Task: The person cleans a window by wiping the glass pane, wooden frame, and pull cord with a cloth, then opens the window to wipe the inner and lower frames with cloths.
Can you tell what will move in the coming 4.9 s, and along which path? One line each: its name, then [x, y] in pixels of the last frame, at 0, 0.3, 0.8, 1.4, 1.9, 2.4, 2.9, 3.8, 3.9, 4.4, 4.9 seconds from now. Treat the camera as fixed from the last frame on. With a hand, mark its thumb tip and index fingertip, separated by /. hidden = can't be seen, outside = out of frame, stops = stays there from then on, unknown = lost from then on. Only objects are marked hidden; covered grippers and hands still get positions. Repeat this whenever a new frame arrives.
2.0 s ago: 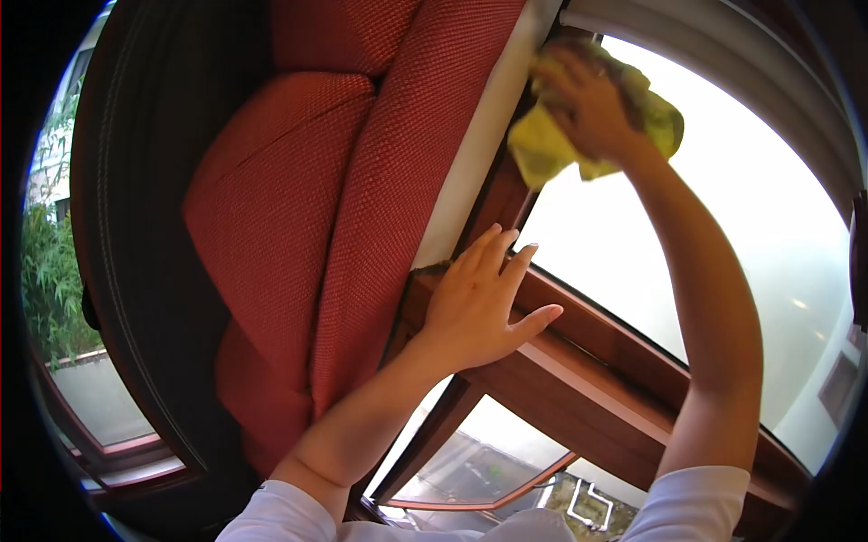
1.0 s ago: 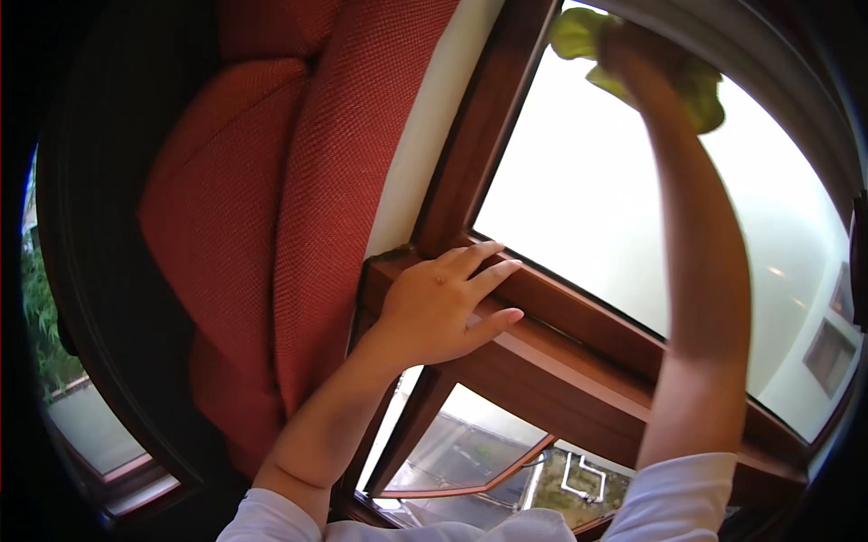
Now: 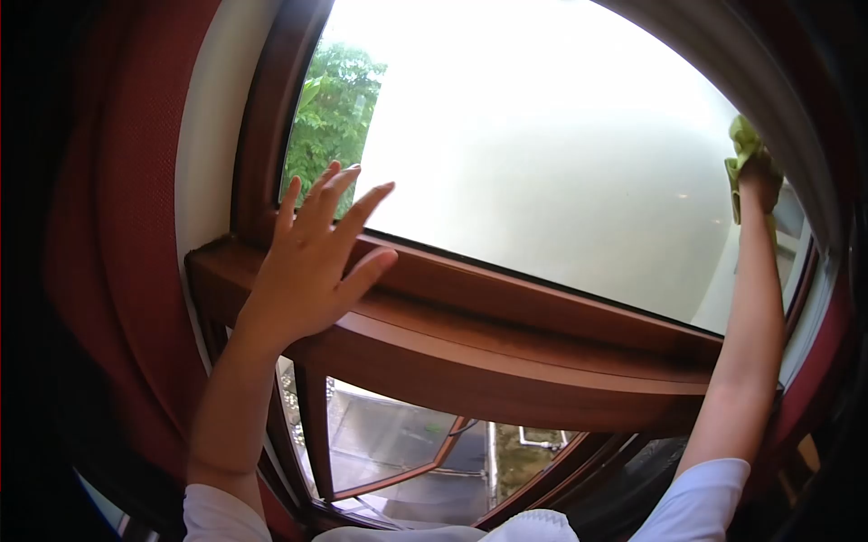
yellow-green cleaning cloth: [747, 163] [670, 98] [478, 103] [708, 201] [423, 167] [708, 262] [783, 325] [748, 189] [764, 186] [792, 227] [788, 226]
left hand: [391, 255]/[380, 189] [412, 285]/[391, 186] [401, 294]/[348, 159] [418, 324]/[382, 166] unknown
right hand: [758, 140]/[763, 155] [643, 51]/[652, 23] [421, 125]/[408, 89] [715, 167]/[723, 158] [360, 232]/[328, 208] [689, 287]/[693, 260] [777, 322]/[797, 304] [756, 145]/[760, 118] [763, 146]/[769, 127] [794, 204]/[808, 203] [787, 200]/[796, 183]

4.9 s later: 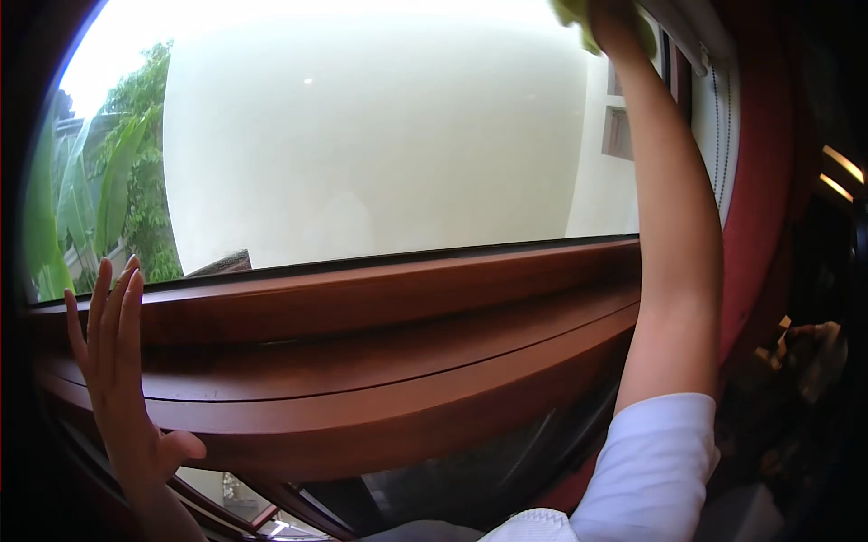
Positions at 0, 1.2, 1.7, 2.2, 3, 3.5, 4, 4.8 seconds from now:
yellow-green cleaning cloth: [601, 22] [637, 117] [696, 151] [128, 205] [570, 199] [582, 195] [573, 192] [763, 242]
right hand: outside [588, 130]/[595, 58] [681, 133]/[704, 106] [158, 366]/[98, 331] [557, 275]/[527, 248] [562, 265]/[525, 243] [546, 259]/[526, 246] [763, 197]/[760, 181]

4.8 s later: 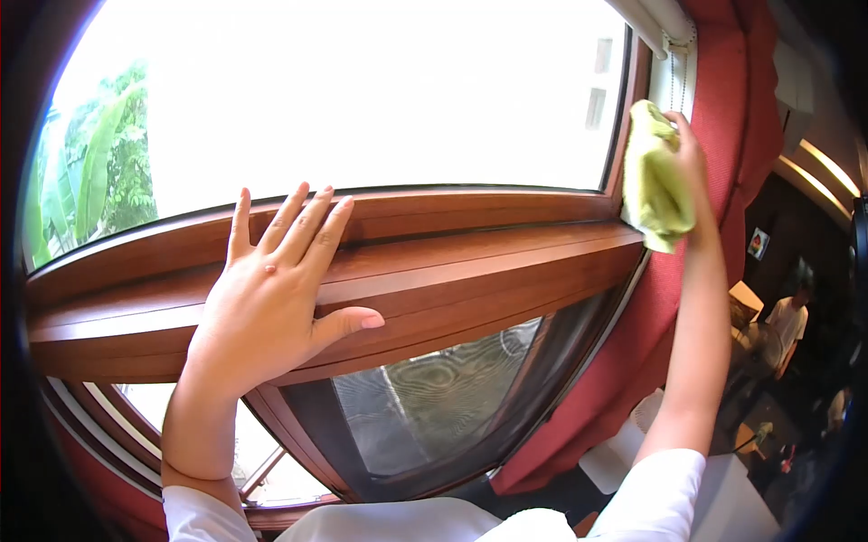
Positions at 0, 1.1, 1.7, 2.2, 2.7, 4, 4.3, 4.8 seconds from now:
yellow-green cleaning cloth: [656, 176] [504, 297] [573, 294] [150, 382] hidden [117, 384] [143, 397] [151, 362]
left hand: [372, 318]/[336, 199] [344, 349]/[307, 263] [343, 366]/[301, 261] [138, 400]/[98, 325] unknown
right hand: [651, 135]/[652, 122] [472, 299]/[549, 262] [544, 290]/[576, 273] [149, 394]/[141, 355] unknown

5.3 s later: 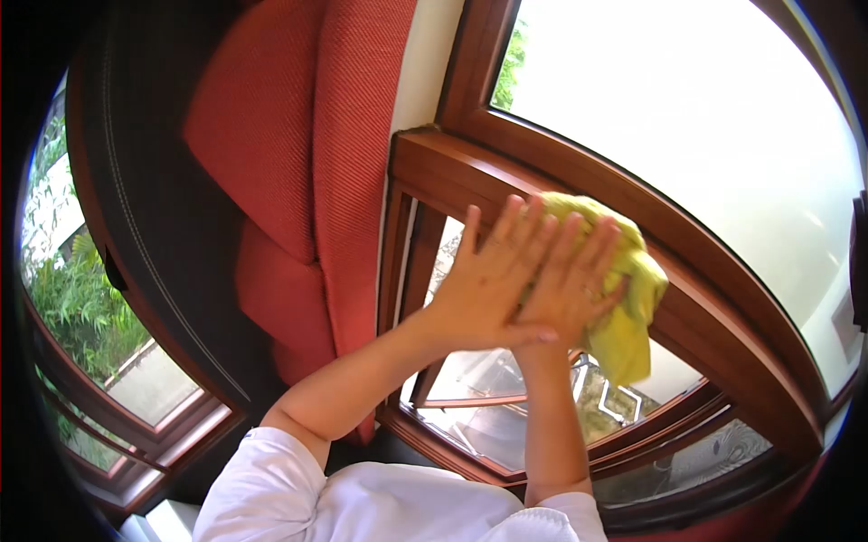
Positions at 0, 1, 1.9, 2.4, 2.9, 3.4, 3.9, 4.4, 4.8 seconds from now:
yellow-green cleaning cloth: [604, 271] [698, 351] [522, 209] [574, 241] [708, 344] [694, 341] [522, 230] [589, 275] [659, 325]
left hand: [555, 333]/[545, 217] [713, 379]/[710, 261] [477, 207]/[451, 135] [569, 289]/[527, 178] [704, 408]/[728, 313] [693, 403]/[727, 322] [518, 280]/[486, 173] [587, 339]/[559, 235] [652, 389]/[661, 299]
right hand: [531, 262]/[573, 217] [680, 314]/[718, 279] [464, 197]/[474, 135] [533, 260]/[548, 197] [683, 357]/[730, 326] [660, 334]/[711, 318] [486, 250]/[502, 197] [553, 301]/[576, 260] [622, 349]/[665, 316]

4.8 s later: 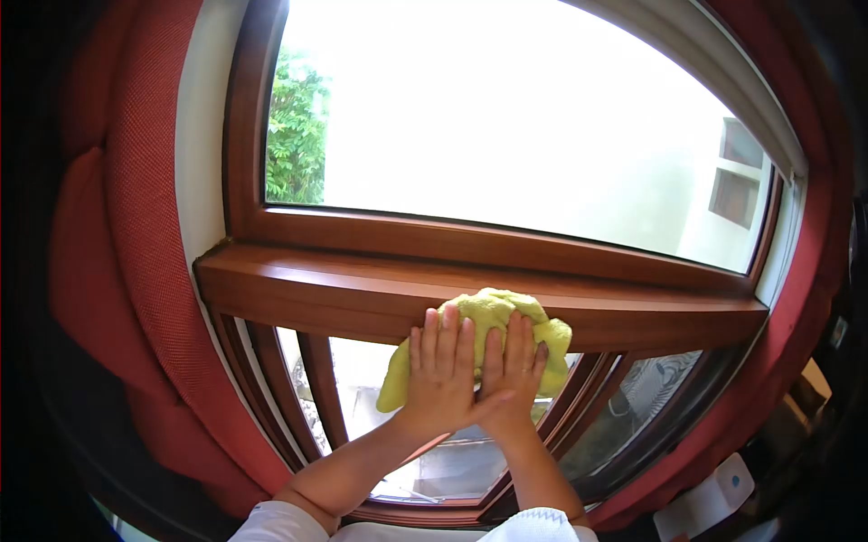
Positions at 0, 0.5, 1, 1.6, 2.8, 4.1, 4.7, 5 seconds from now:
yellow-green cleaning cloth: [481, 339] [459, 337] [367, 331] [505, 340] [490, 323] [645, 332] [687, 333] [638, 342]
left hand: [509, 393]/[461, 321] [475, 392]/[435, 318] [380, 378]/[317, 304] [530, 393]/[490, 314] [509, 380]/[480, 288] [660, 360]/[664, 302] [701, 365]/[712, 312] [649, 385]/[657, 319]
right hand: [463, 371]/[482, 328] [428, 365]/[456, 325] [335, 364]/[345, 315] [484, 366]/[507, 321] [458, 343]/[496, 292] [626, 341]/[662, 305] [669, 336]/[698, 312] [611, 351]/[650, 322]

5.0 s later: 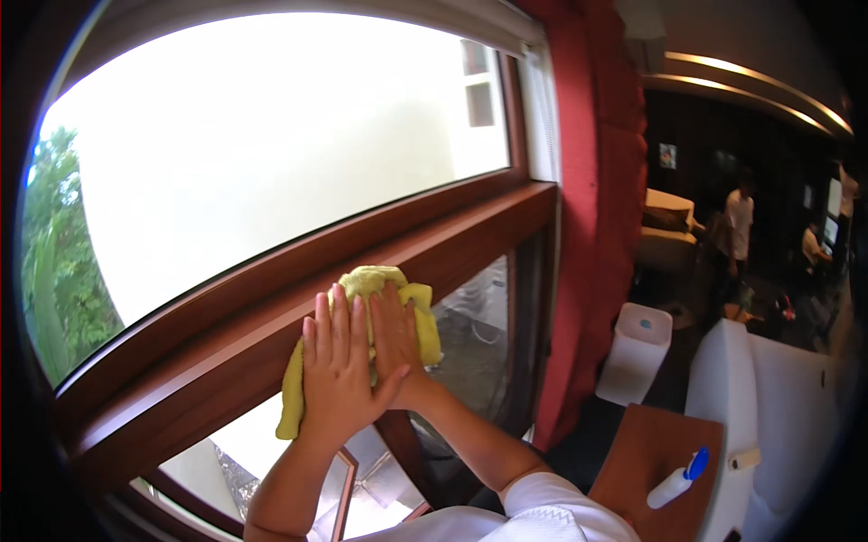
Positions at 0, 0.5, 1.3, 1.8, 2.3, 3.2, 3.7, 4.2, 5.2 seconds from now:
yellow-green cleaning cloth: [364, 329] [291, 367] [465, 249] [522, 221] [501, 253] [389, 383] [384, 372] [390, 360] [499, 268]
left hand: [404, 368]/[355, 300] [342, 405]/[273, 339] [504, 279]/[477, 223] [553, 229]/[550, 189] [541, 270]/[525, 222] [410, 430]/[373, 380] [402, 421]/[362, 371] [435, 395]/[388, 351] [536, 289]/[516, 245]
right hand: [356, 347]/[369, 298] [294, 389]/[301, 327] [459, 272]/[472, 225] [522, 220]/[535, 197] [494, 266]/[514, 227] [369, 417]/[379, 378] [364, 405]/[369, 365] [388, 378]/[387, 340] [493, 273]/[500, 247]

